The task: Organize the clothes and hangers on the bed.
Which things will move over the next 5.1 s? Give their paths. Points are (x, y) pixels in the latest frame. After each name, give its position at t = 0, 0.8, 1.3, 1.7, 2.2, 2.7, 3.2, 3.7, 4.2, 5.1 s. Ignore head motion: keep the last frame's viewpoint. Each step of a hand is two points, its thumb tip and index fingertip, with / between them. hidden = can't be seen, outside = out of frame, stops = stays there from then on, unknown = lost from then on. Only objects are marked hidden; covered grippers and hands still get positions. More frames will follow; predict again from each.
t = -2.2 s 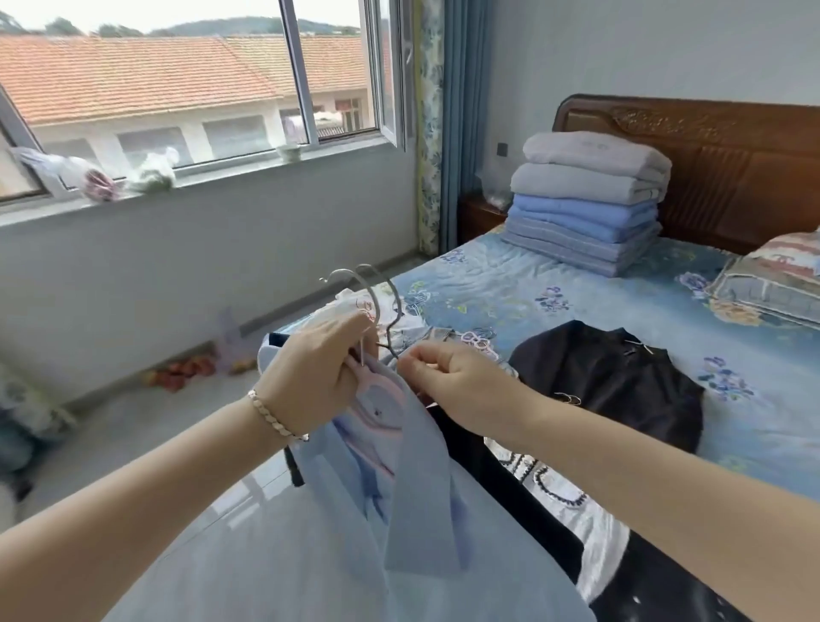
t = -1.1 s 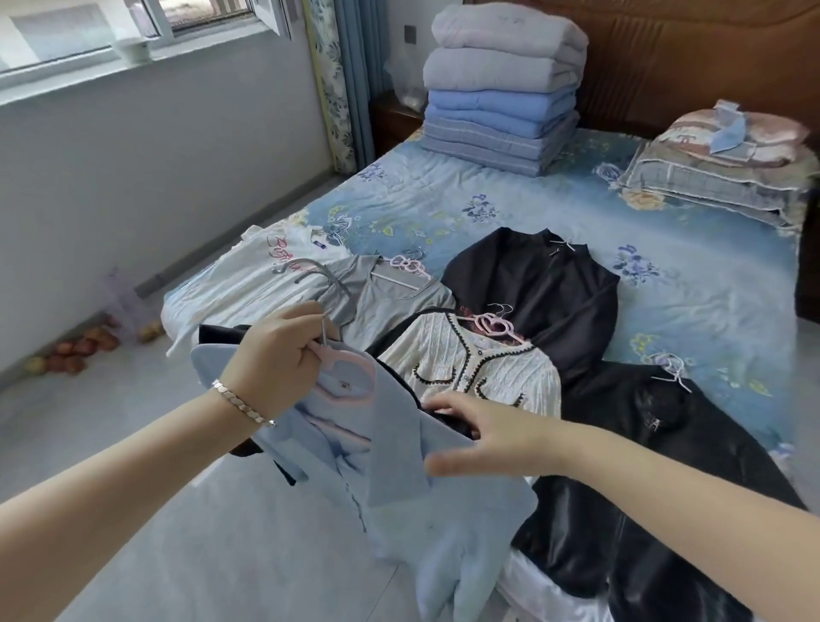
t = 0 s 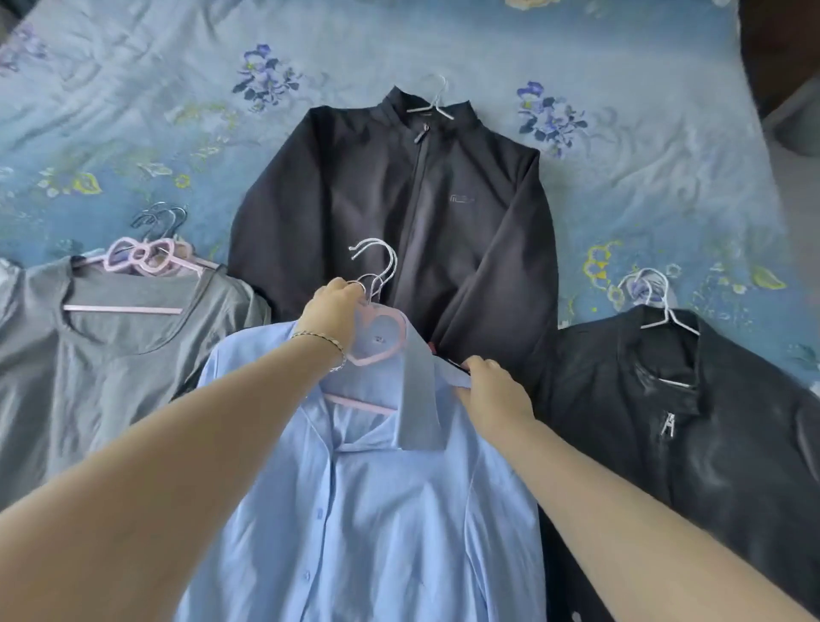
light blue shirt bunched with dark clothes on hangers: (372, 500) (274, 461) stops
black leather jacket on hanger: (692, 475) (685, 479) (692, 484) outside hidden hidden hidden (396, 294) (410, 258) (410, 258)
left hand: (344, 316)/(354, 303) (601, 358)/(604, 361) (606, 374)/(606, 376) outside unknown
right hand: (458, 380)/(465, 369) (712, 383)/(736, 347) (732, 375)/(750, 365) outside unknown

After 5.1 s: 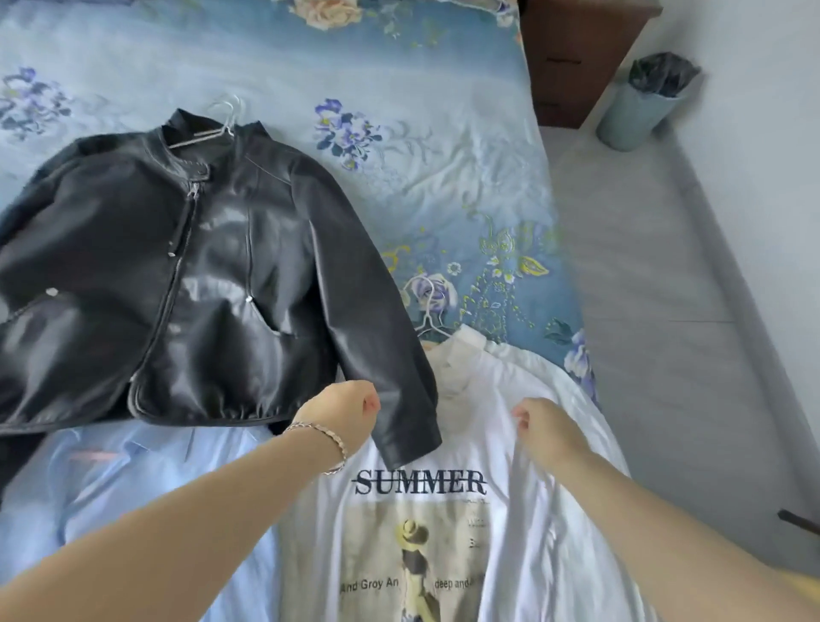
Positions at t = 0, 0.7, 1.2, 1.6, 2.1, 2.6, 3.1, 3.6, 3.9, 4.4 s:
white SUMMER T-shirt on hanger: (429, 526) (468, 495) outside hidden hidden hidden hidden hidden hidden outside
left hand: (361, 403)/(377, 412) (362, 425)/(383, 424) (244, 618)/(292, 621) unknown
right hand: (525, 420)/(514, 411) (492, 363)/(517, 383) (633, 525)/outside unknown

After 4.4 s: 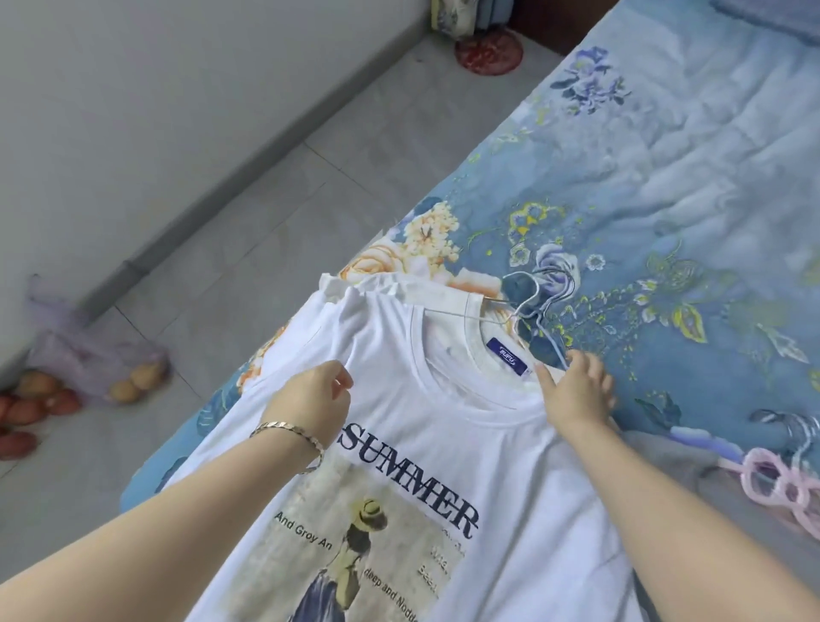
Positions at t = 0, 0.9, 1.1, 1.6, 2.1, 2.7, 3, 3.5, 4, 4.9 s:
white SUMMER T-shirt on hanger: (391, 500) (505, 413) stops

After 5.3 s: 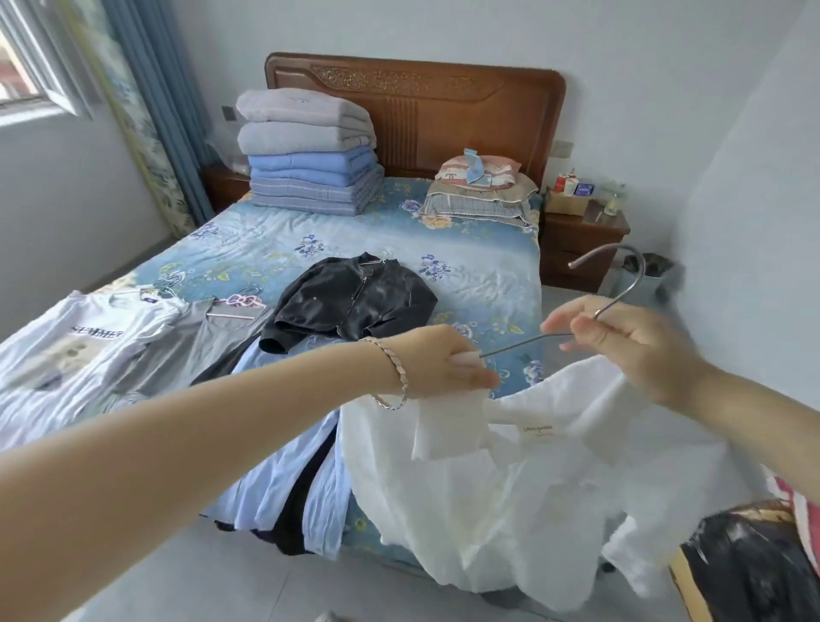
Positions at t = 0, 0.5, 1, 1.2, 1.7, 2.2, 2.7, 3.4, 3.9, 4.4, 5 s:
light blue shirt bunched with dark clothes on hangers: (288, 481) (288, 481) (288, 481) (288, 481) (288, 481) (362, 355) (357, 347) (347, 345) (343, 346) (319, 338) (306, 343)
white button-up shirt on hanger: (538, 487) (331, 459) (291, 387) (286, 387) (304, 417) (305, 421) (298, 416) (294, 415) (294, 412) (276, 417) (268, 423)
left hand: (490, 374)/(450, 384) (280, 305)/(269, 314) (266, 289)/(272, 298) (269, 304)/(273, 305) (303, 328)/(307, 336) (323, 328)/(320, 335) (309, 324)/(306, 334) (302, 331)/(299, 334) (296, 330)/(292, 330) (290, 315)/(318, 312) (306, 337)/(310, 339)
right hand: (554, 323)/(531, 337) (328, 299)/(330, 327) (326, 288)/(318, 296) (344, 323)/(340, 329) (357, 333)/(363, 327) (364, 359)/(377, 372) (351, 345)/(361, 359) (344, 349)/(356, 347) (343, 352)/(353, 352) (321, 344)/(331, 341) (298, 340)/(312, 342)

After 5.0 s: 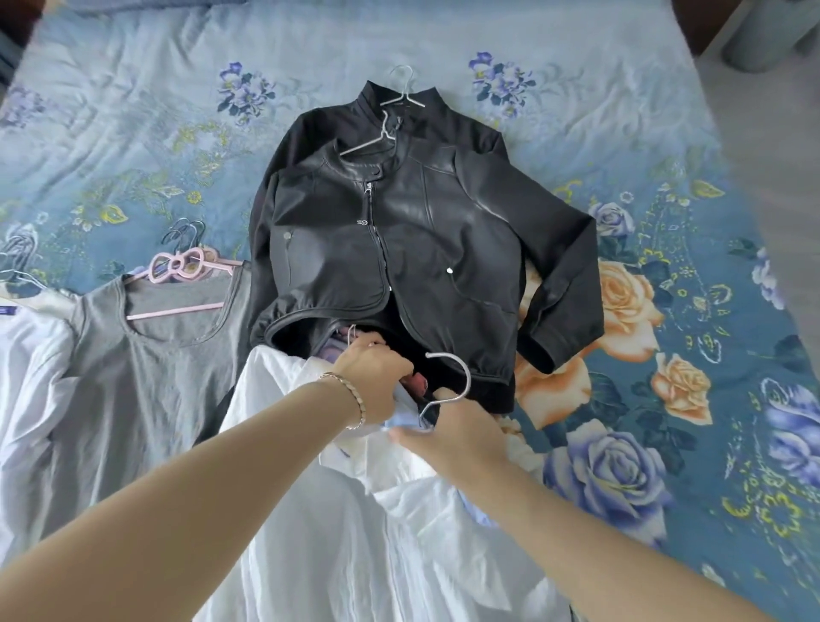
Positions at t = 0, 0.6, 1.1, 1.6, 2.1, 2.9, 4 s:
light blue shirt bunched with dark clothes on hangers: (407, 413) (399, 418) (398, 427) (401, 454) outside hidden hidden
black leather jacket on hanger: (391, 250) (406, 250) (418, 241) (400, 279) stops
white button-up shirt on hanger: (372, 539) (354, 539) (346, 529) (428, 554) outside hidden hidden
left hand: (390, 386)/(400, 386) (344, 325)/(362, 250) (329, 212)/(321, 205) (351, 407)/(385, 362) outside/(616, 603) unknown
right hand: (391, 423)/(430, 424) (425, 456)/(453, 457) (432, 467)/(441, 454) (535, 474)/(530, 438) outside unknown

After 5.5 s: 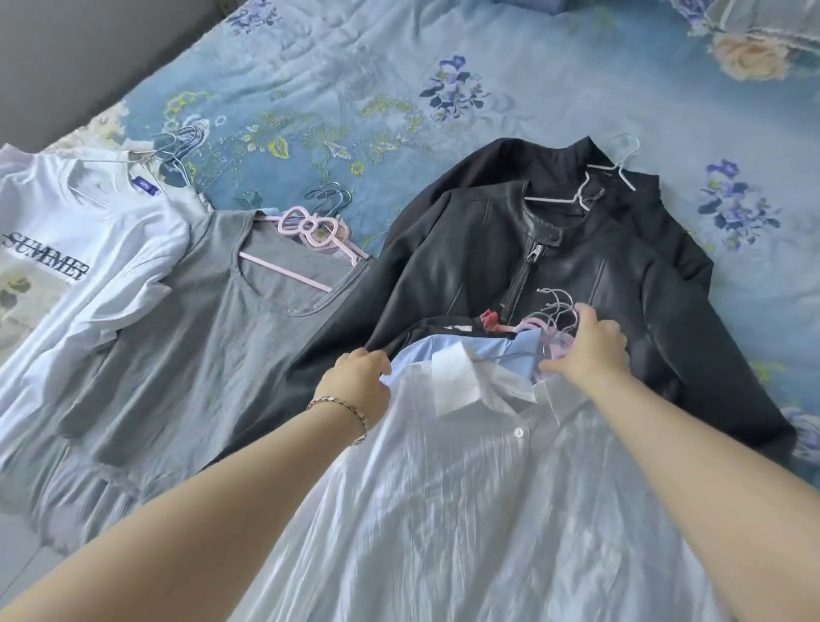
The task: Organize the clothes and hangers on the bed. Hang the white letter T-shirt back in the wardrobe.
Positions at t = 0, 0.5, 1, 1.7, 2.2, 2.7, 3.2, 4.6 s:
light blue shirt bunched with dark clothes on hangers: (474, 350) (489, 361) (489, 361) hidden hidden hidden hidden hidden
white SUMMER T-shirt on hanger: (64, 282) (64, 282) (64, 282) (51, 311) (61, 303) outside outside hidden
white button-up shirt on hanger: (487, 507) (458, 528) (458, 528) hidden hidden hidden hidden hidden
left hand: (376, 375)/(388, 364) (136, 438)/(163, 438) outside outside outside outside unknown
right hand: (545, 363)/(577, 312) (302, 485)/(324, 461) outside (121, 184)/(143, 187) (123, 170)/(115, 174) outside unknown

